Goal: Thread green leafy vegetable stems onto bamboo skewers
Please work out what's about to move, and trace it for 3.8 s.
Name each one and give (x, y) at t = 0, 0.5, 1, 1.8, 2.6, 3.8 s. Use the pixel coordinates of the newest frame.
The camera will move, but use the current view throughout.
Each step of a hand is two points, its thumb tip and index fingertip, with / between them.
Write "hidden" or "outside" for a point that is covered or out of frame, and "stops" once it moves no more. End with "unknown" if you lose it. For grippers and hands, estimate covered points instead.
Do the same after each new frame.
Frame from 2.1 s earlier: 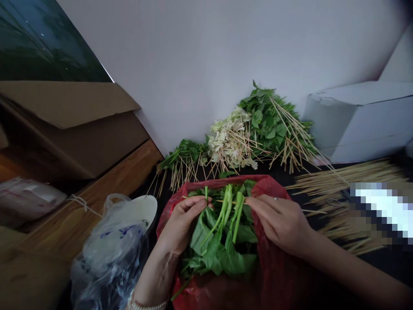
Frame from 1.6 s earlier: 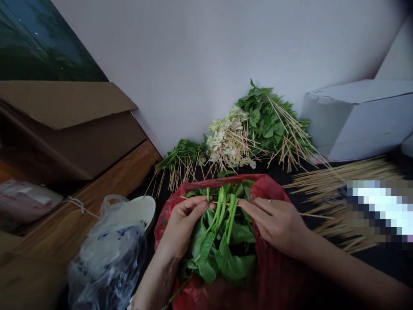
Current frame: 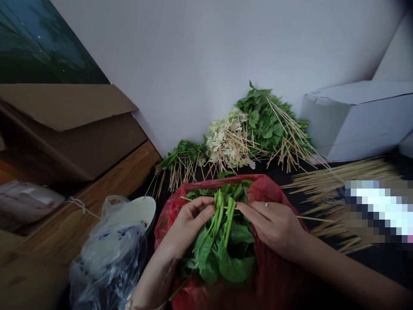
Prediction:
bamboo skewer loaded with leafy greens: (223, 226) (223, 221) (226, 218) (225, 218) (196, 207) (187, 152)
left hand: (218, 209)/(217, 205) (213, 218)/(216, 196) (194, 214)/(201, 185) (197, 200)/(203, 197) (169, 182)/(189, 182) unknown
right hand: (251, 213)/(239, 206) (254, 210)/(241, 204) (257, 208)/(241, 202) (255, 209)/(242, 203) (269, 189)/(253, 183) (202, 148)/(204, 143)

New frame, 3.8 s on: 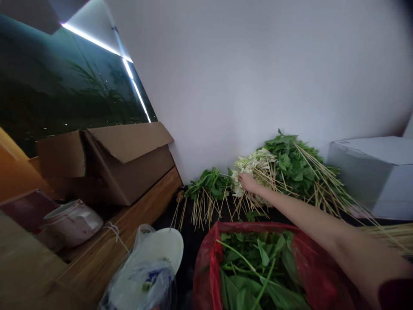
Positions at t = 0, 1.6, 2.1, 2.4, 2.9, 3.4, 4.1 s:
thin bamboo skewer: hidden hidden (337, 221) (329, 236) (311, 254) (316, 263) (314, 257)
right hand: (232, 182)/(233, 177) (318, 227)/(315, 217) (319, 221)/(310, 221) (309, 234)/(288, 227) (309, 258)/(287, 260) (306, 263)/(297, 274) (293, 255)/(296, 268)

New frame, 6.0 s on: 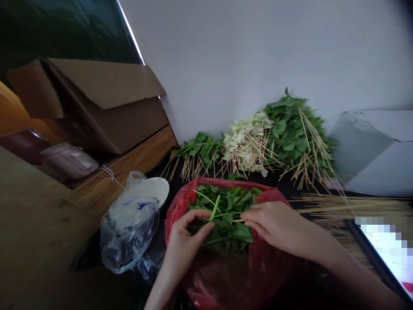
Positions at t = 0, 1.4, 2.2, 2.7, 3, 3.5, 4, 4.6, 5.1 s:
thin bamboo skewer: (265, 222) (268, 213) (269, 219) (266, 223) (263, 222) (290, 200) (288, 197) (288, 200) (283, 203)
thick leafy green stem: (214, 213) (202, 219) (212, 219) (216, 217) (226, 217) (244, 195) (244, 193) (243, 196) (238, 200)
long slender green stem: hidden hidden hidden hidden hidden (226, 213) (226, 213) (226, 215) (220, 203)
left hand: (212, 223)/(212, 216) (197, 209)/(198, 206) (211, 217)/(213, 212) (218, 218)/(217, 216) (227, 221)/(230, 218) (213, 185)/(212, 188) (166, 256)/(172, 248) (213, 215)/(216, 216) (215, 206)/(212, 201)
right hand: (249, 220)/(248, 229) (256, 213)/(243, 209) (252, 217)/(230, 210) (249, 224)/(231, 220) (244, 219)/(235, 224) (265, 194)/(255, 194) (265, 191)/(255, 190) (264, 194)/(253, 192) (257, 197)/(248, 199)

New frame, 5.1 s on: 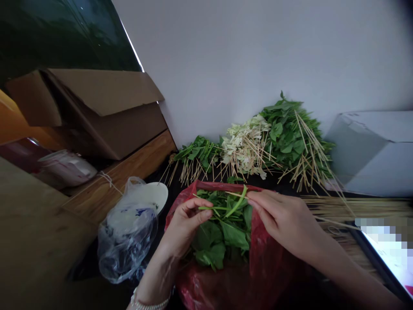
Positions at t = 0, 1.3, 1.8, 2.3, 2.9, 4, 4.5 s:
thin bamboo skewer: (281, 208) (267, 222) (264, 222) (263, 224) (285, 202) (269, 216) (270, 217)
thick leafy green stem: (237, 205) (226, 225) (224, 225) (223, 225) (245, 197) (229, 216) (229, 216)
long slender green stem: (218, 209) (211, 231) (211, 230) (213, 235) (238, 204) (222, 227) (222, 227)
green stem with long broad leaf: hidden hidden hidden hidden (215, 235) (213, 233) (206, 237)
left hand: (214, 212)/(210, 207) (214, 213)/(213, 206) (213, 216)/(210, 208) (218, 218)/(216, 214) (218, 219)/(225, 216) (208, 209)/(208, 202) (212, 207)/(215, 204)
right hand: (255, 202)/(247, 204) (248, 220)/(234, 223) (245, 220)/(234, 223) (242, 221)/(228, 218) (262, 195)/(252, 191) (246, 212)/(234, 209) (248, 213)/(234, 212)

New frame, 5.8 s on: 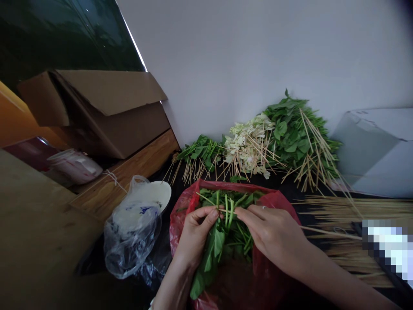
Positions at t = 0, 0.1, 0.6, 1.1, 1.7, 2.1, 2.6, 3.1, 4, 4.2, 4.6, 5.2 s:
thin bamboo skewer: (266, 220) (266, 220) (266, 221) (265, 214) (315, 178) (311, 179) (296, 185) (284, 187) (265, 213) stops
thick leafy green stem: (231, 217) (231, 217) (230, 217) (230, 212) (279, 171) (272, 174) (258, 187) (248, 193) (230, 215) stops
long slender green stem: (226, 219) (226, 219) (225, 218) (226, 213) (275, 171) (266, 176) (253, 187) (243, 192) (225, 214) stops
green stem with long broad leaf: (213, 239) (213, 240) (213, 241) (215, 239) (259, 203) (249, 207) (243, 219) (233, 215) (220, 235) stops
leafy green stem: hidden hidden hidden hidden (210, 234) (208, 232) (210, 237) (209, 219) (210, 226) stops
left hand: (220, 211)/(222, 215) (219, 211)/(221, 215) (219, 213)/(217, 211) (216, 210)/(216, 204) (197, 209)/(204, 205) (190, 219)/(201, 212) (194, 208)/(201, 211) (205, 214)/(196, 196) (213, 213)/(212, 207) (212, 213)/(211, 208) (211, 211)/(210, 206) (214, 211)/(212, 210)
right hand: (249, 216)/(235, 214) (248, 216)/(234, 214) (248, 216)/(234, 216) (250, 210)/(238, 212) (287, 175)/(279, 175) (281, 179)/(272, 179) (268, 186)/(260, 188) (261, 192)/(252, 193) (247, 213)/(234, 212) stops

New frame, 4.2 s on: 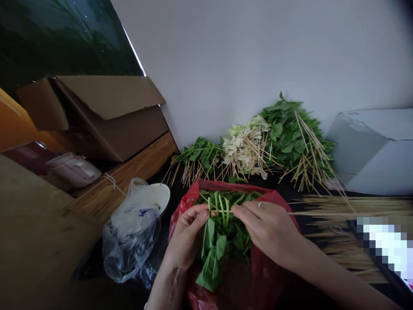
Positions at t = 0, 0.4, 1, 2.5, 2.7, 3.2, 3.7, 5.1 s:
thin bamboo skewer: (261, 213) (260, 213) (261, 215) (307, 174) (311, 175) (304, 175) (262, 197) (262, 219)
thick leafy green stem: (228, 215) (228, 214) (227, 215) (280, 166) (284, 164) (276, 168) (229, 212) (225, 216)
long slender green stem: (223, 214) (223, 214) (222, 215) (277, 166) (281, 163) (272, 167) (223, 212) (220, 216)
green stem with long broad leaf: (217, 235) (217, 235) (217, 236) (256, 199) (263, 200) (252, 203) (220, 241) (214, 240)
leafy green stem: (209, 226) (209, 226) (210, 227) (263, 179) (269, 178) (262, 179) (214, 227) (213, 226)
thin leafy green stem: hidden hidden hidden (211, 230) (211, 228) (204, 217) (201, 216) (209, 228)
left hand: (210, 213)/(210, 209) (209, 211)/(208, 207) (213, 211)/(210, 211) (201, 220)/(208, 218) (200, 212)/(203, 215) (192, 199)/(194, 203) (200, 205)/(200, 200) (212, 213)/(210, 213)
right hand: (243, 213)/(232, 213) (244, 212)/(233, 212) (243, 213)/(232, 212) (283, 171)/(276, 173) (287, 169)/(280, 170) (279, 175)/(272, 175) (241, 206)/(232, 211) (242, 216)/(229, 214)

